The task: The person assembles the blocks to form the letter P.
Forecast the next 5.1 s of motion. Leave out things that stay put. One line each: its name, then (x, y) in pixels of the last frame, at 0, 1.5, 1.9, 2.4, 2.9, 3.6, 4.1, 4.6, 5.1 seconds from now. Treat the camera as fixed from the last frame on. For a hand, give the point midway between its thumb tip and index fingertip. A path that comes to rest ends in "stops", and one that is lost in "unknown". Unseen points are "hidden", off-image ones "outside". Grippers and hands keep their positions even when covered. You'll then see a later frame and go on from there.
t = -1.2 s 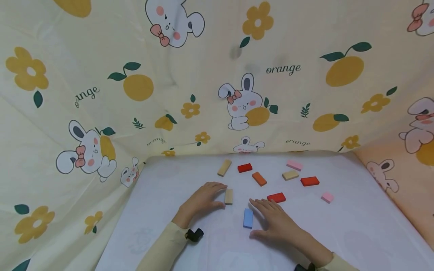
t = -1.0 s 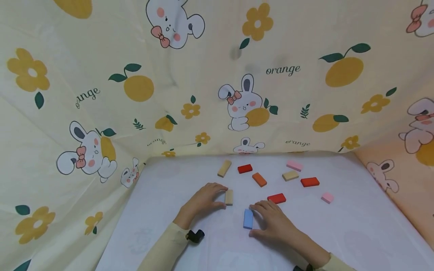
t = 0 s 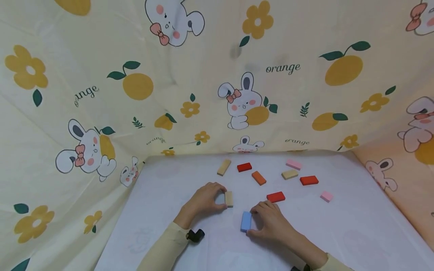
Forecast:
natural wood block: (229, 199) (237, 216) (237, 217) (238, 219) stops
light blue block: (246, 221) (241, 241) stops
left hand: (231, 199) (238, 214) (238, 215) (240, 217) (240, 218) (241, 220) (241, 220) (240, 225) (245, 229)
right hand: (253, 224) (248, 243) (247, 243) (248, 244) (248, 244) (249, 244) (249, 242) (263, 224) (276, 222)

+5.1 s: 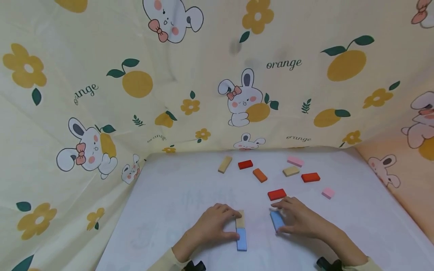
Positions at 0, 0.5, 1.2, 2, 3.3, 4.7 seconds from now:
light blue block: (277, 221) (277, 221) (277, 221) (260, 209) (241, 202) (239, 202)
right hand: (277, 219) (282, 221) (282, 222) (266, 210) (248, 202) (244, 202)

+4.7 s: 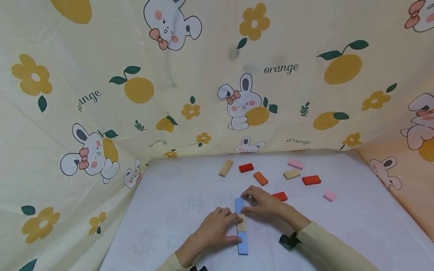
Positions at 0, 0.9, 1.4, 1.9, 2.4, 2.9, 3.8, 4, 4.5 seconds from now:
left hand: (246, 231) (246, 231) (245, 225) (245, 220) stops
right hand: (245, 205) (245, 205) (245, 203) (252, 193) (262, 180) (265, 179) (264, 179) (264, 179) (259, 182)

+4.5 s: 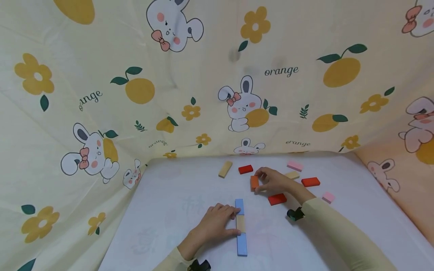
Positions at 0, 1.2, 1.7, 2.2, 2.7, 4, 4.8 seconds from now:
orange block: (254, 183) (240, 191) stops
right hand: (258, 183) (245, 191) (243, 192) (243, 192) (244, 192) (239, 176) (233, 169)

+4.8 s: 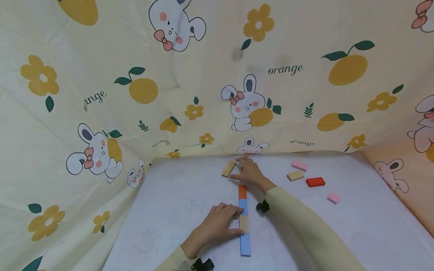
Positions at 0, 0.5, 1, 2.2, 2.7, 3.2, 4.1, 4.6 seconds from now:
natural wood block: (229, 169) (229, 169) (229, 169) (240, 173) (242, 175) stops
right hand: (237, 169) (236, 169) (235, 170) (246, 172) (247, 174) (247, 176) (247, 174) (247, 171)

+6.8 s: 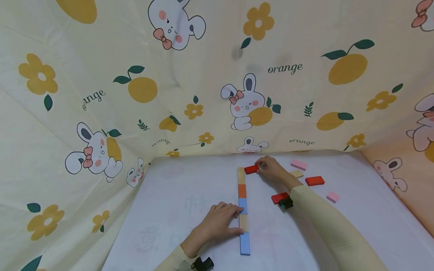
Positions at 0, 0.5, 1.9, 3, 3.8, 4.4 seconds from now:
red block: (279, 197) (279, 197) (279, 197) (281, 198) (278, 192) (274, 177)
right hand: (260, 168) (260, 168) (277, 182) (286, 198) (283, 192) (280, 179)

